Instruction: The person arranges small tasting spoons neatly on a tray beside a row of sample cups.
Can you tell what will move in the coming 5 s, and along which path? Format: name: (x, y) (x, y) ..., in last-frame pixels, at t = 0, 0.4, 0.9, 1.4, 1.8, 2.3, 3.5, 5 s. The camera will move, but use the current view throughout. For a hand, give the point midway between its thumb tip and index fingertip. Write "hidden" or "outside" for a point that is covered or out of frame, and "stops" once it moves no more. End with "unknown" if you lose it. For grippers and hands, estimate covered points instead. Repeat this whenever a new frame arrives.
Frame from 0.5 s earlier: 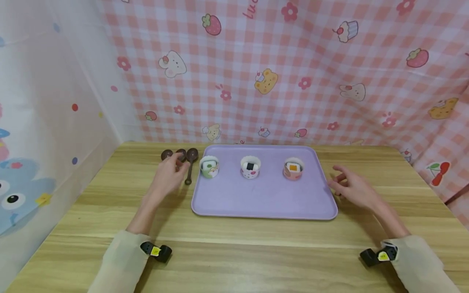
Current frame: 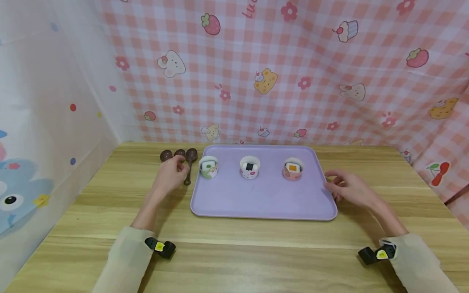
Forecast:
brown plastic tasting spoon: (190, 165) (190, 165) (190, 165) (192, 165) (192, 166) (188, 157) (199, 146) (224, 157)
left hand: (188, 163) (188, 164) (189, 167) (191, 172) (191, 173) (188, 166) (198, 158) (222, 168)

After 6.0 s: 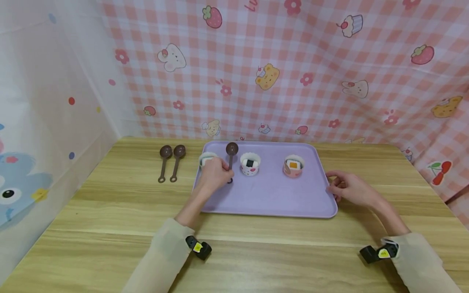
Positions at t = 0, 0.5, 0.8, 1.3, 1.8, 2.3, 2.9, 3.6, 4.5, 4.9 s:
left hand: (230, 172) (228, 175) (228, 176) (227, 176) (226, 176) (226, 175) (229, 171) (229, 167) (221, 160) (215, 158)

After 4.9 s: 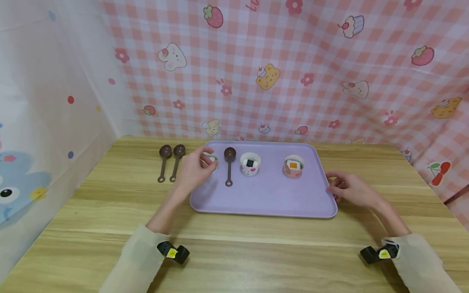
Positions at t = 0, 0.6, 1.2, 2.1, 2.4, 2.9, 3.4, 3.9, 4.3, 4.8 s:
left hand: (215, 158) (202, 155) (192, 154) (176, 155) (175, 158) (175, 161) (177, 164) stops

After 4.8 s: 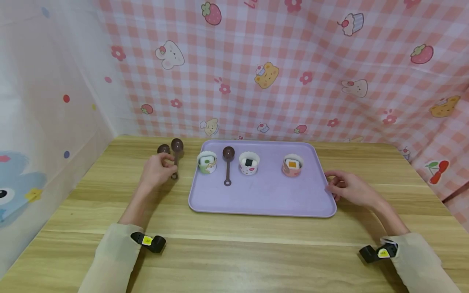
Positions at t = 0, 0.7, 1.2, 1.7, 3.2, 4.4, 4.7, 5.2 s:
brown plastic tasting spoon: (176, 158) (179, 153) (186, 147) (193, 146) (222, 142) (243, 142) (245, 142) (252, 142)
left hand: (177, 163) (180, 158) (186, 154) (193, 153) (220, 150) (241, 150) (244, 149) (250, 149)

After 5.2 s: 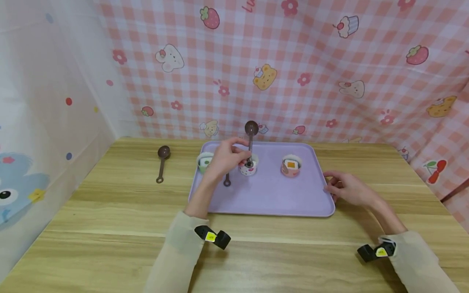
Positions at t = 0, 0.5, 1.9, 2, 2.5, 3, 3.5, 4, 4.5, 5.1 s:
brown plastic tasting spoon: (251, 142) (258, 147) (271, 159) (272, 160) (271, 165) stops
left hand: (249, 150) (256, 154) (268, 164) (269, 165) (268, 169) (266, 171) (267, 171) (267, 170) (271, 167) (275, 161)

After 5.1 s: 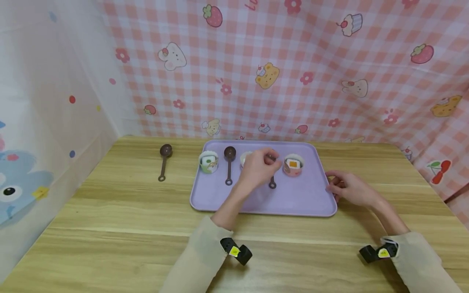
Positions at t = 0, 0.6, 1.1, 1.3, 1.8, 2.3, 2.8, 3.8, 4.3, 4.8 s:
left hand: (277, 160) (272, 157) (258, 156) (251, 155) (238, 152) (222, 151) (206, 150) (181, 149) (168, 154) (162, 159)

